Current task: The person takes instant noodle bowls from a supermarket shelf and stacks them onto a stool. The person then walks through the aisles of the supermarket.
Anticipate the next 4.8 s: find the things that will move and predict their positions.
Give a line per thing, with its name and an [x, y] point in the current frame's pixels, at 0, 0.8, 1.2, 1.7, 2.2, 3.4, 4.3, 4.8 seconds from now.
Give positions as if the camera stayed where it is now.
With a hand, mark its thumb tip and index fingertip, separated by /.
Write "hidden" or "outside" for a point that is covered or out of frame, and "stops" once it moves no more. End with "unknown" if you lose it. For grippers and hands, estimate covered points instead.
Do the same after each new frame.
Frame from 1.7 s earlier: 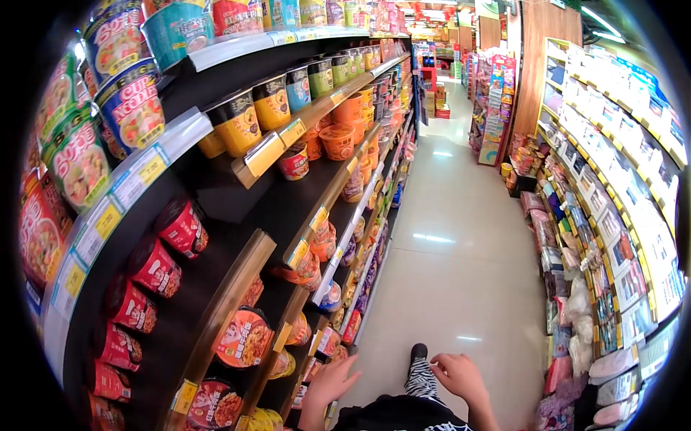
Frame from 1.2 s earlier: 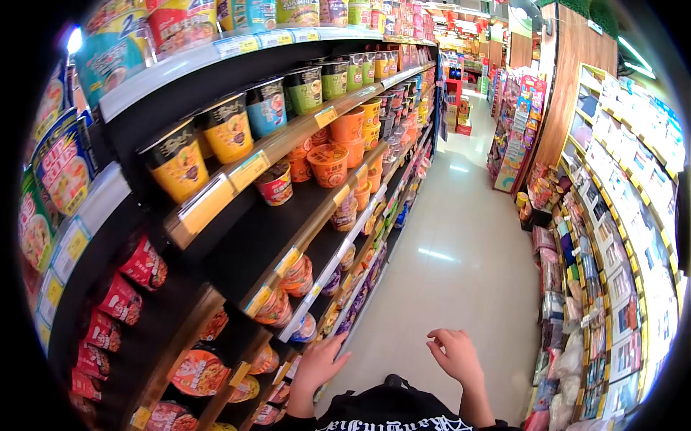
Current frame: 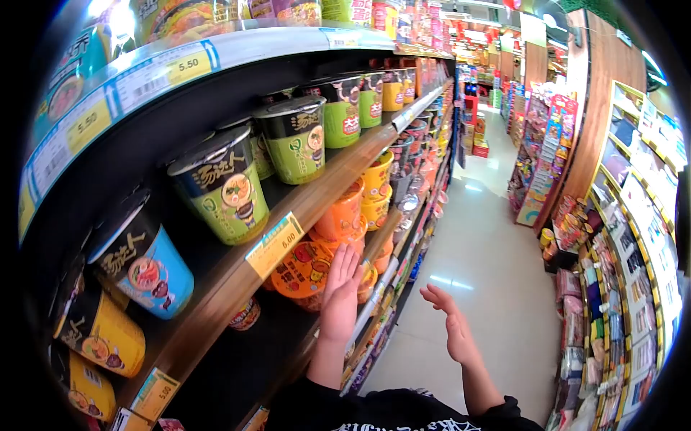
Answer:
orange instant noodle bowl: [340, 212] [349, 211] [363, 259] outside hidden hidden hidden hidden
left hand: [350, 279]/[343, 244] [361, 225]/[316, 221] [414, 280]/[358, 302] unknown
right hand: [447, 316]/[432, 286] [379, 208]/[362, 196] [417, 261]/[381, 241] [526, 423]/outside unknown

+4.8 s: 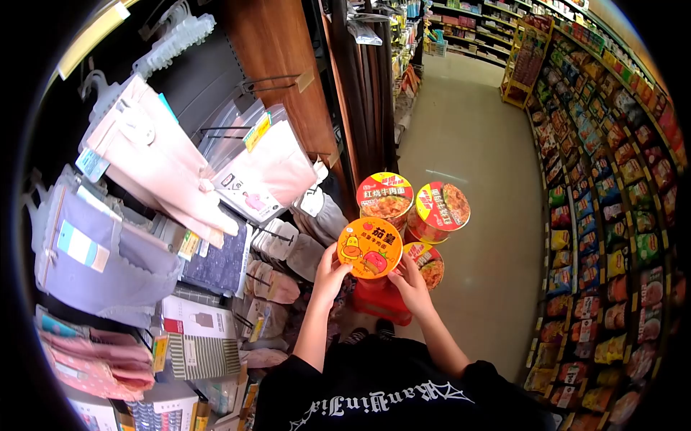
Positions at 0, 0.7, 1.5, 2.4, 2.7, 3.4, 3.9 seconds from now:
left hand: [349, 265]/[343, 243] [345, 256]/[334, 230] [465, 386]/[481, 381] outside unknown
right hand: [389, 274]/[398, 252] [377, 279]/[395, 260] [458, 404]/[464, 396] outside unknown

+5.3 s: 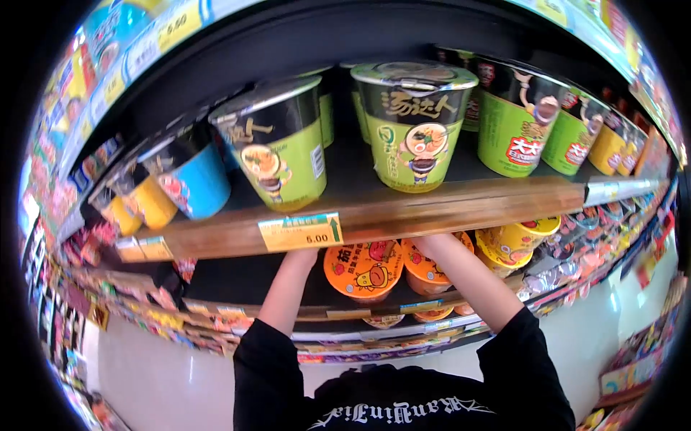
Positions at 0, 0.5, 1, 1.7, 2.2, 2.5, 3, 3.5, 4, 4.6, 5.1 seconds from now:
orange instant noodle bowl: hidden [327, 262] outside hidden hidden hidden hidden hidden hidden hidden hidden
left hand: [330, 199]/[321, 188] [349, 302]/[288, 279] outside unknown
right hand: [404, 193]/[393, 194] [390, 281]/[370, 236] outside/[298, 416] unknown

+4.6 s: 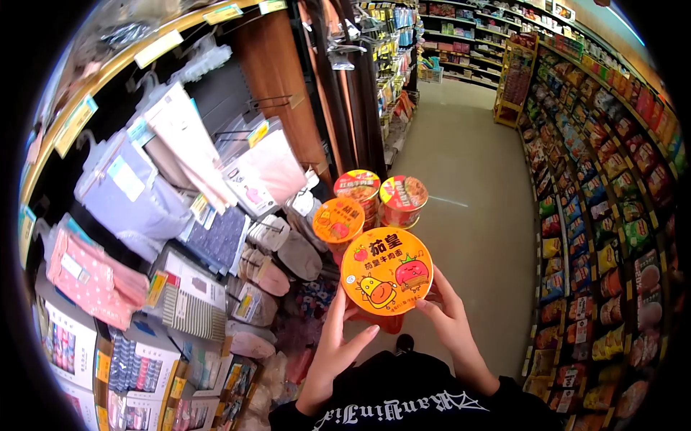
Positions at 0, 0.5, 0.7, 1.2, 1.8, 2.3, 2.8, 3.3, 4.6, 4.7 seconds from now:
orange instant noodle bowl: [387, 270] [398, 241] [393, 233] [386, 233] [386, 246] [389, 246] [387, 238] [385, 232] [378, 241] [379, 240]
stack of red instant noodle bowls: [387, 261] [387, 261] [387, 261] [387, 261] [387, 261] [387, 261] [387, 261] [387, 279] [376, 291] [375, 292]
left hand: [376, 329]/[346, 278] [385, 273]/[369, 247] [377, 258]/[367, 236] [364, 256]/[363, 234] [379, 292]/[391, 279] [407, 295]/[409, 269] [377, 268]/[384, 245] [362, 263]/[373, 238] [367, 267]/[366, 240] [367, 267]/[367, 238]
right hand: [417, 302]/[427, 265] [420, 262]/[424, 237] [410, 253]/[416, 232] [397, 251]/[411, 236] [413, 272]/[432, 264] [447, 360]/[456, 351] [413, 318]/[416, 312] [396, 266]/[392, 275] [389, 292]/[390, 298] [387, 289]/[387, 297]

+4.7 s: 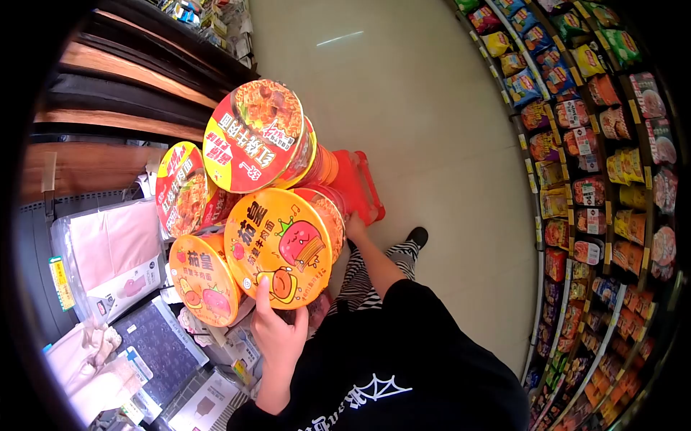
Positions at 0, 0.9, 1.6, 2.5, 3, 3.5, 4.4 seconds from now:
orange instant noodle bowl: [279, 248] [302, 271] [312, 269] [312, 252] [317, 250] [327, 237] [319, 265]
stack of red instant noodle bowls: [333, 209] [351, 221] [284, 325] [297, 321] [302, 314] hidden hidden
left hand: [298, 300]/[259, 279] [314, 317]/[280, 301] [287, 311]/[273, 279] [263, 294]/[289, 260] [281, 291]/[296, 261] [298, 271]/[309, 264] [359, 243]/[369, 243]
right hand: [343, 213]/[350, 218] [365, 230]/[364, 233] [358, 276]/[355, 234] [364, 251]/[349, 225] [374, 250]/[366, 219] [405, 249]/[384, 230] [344, 294]/[362, 254]

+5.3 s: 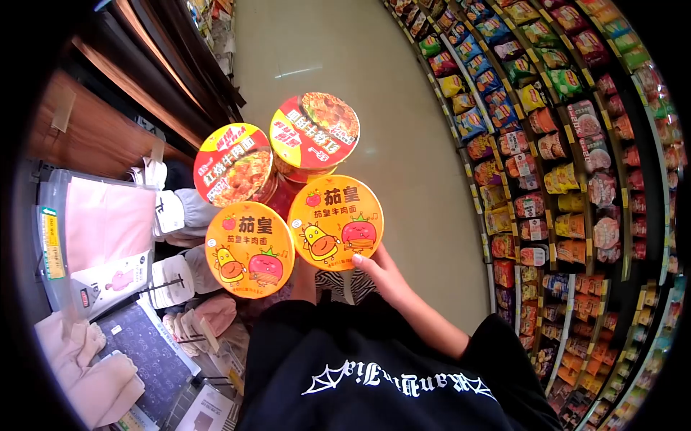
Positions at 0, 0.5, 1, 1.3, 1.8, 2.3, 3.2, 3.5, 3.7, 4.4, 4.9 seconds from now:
left hand: [315, 231]/[319, 232] [325, 227]/[329, 228] [337, 231]/[340, 232] [334, 232]/[336, 233] [337, 273]/[334, 267] [525, 332]/[523, 314] [564, 354]/[564, 346] [577, 338]/[581, 335] [575, 340]/[579, 337] [588, 364]/[591, 360] [608, 368]/[610, 360]
right hand: [354, 255]/[356, 231] [355, 250]/[357, 222] [374, 237]/[366, 219] [375, 239]/[369, 216] [471, 267]/[455, 243] [530, 348]/[525, 332] [543, 383]/[541, 375] [564, 369]/[562, 364] [562, 366]/[559, 360] [574, 385]/[572, 379] [603, 379]/[603, 374]

